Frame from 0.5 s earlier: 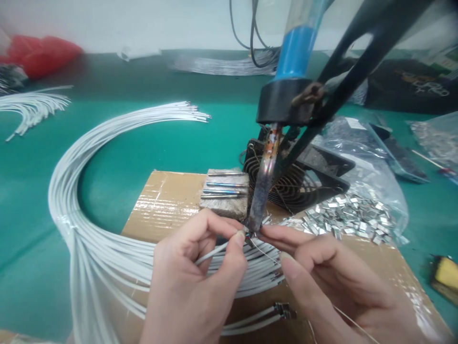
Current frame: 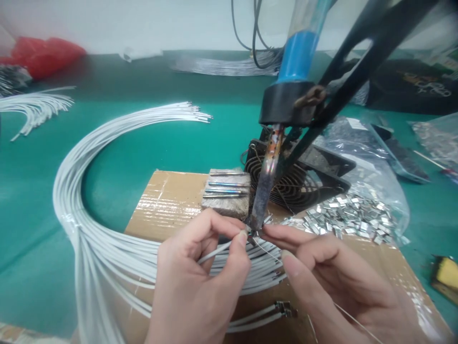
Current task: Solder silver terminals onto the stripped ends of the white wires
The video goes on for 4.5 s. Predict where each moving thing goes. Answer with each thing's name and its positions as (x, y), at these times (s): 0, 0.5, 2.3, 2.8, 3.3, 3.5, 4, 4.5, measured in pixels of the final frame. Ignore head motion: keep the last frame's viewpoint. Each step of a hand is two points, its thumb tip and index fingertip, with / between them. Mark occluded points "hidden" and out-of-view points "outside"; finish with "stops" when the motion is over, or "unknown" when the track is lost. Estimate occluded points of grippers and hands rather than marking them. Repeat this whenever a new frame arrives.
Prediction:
thin solder wire: hidden (344, 313) hidden hidden (339, 311) (335, 308) (334, 308) (330, 302)

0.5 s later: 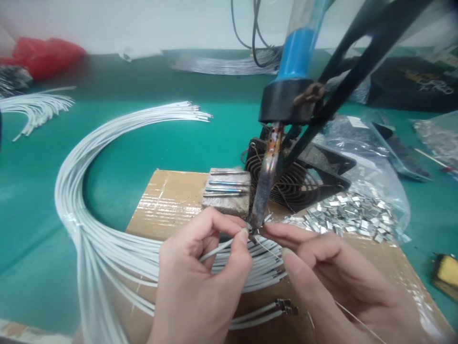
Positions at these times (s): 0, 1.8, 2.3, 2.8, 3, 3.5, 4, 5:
thin solder wire: (344, 310) hidden hidden (339, 308) (336, 305) (335, 305) (330, 300) (329, 303)

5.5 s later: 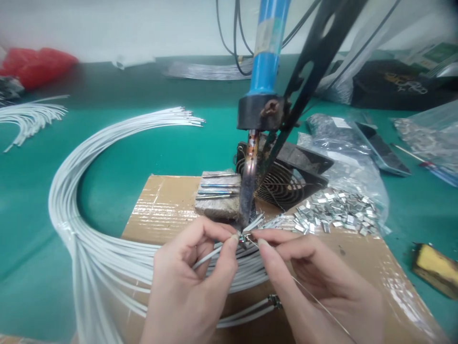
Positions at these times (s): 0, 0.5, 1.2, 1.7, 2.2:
white wire: (206, 258) (208, 275) (206, 262) (206, 255) (205, 252)
thin solder wire: (311, 294) (318, 309) (313, 304) (306, 294) (305, 290)
right hand: (260, 244)/(265, 269) (264, 251)/(269, 282) (260, 250)/(265, 277) (257, 244)/(260, 268) (256, 244)/(262, 265)

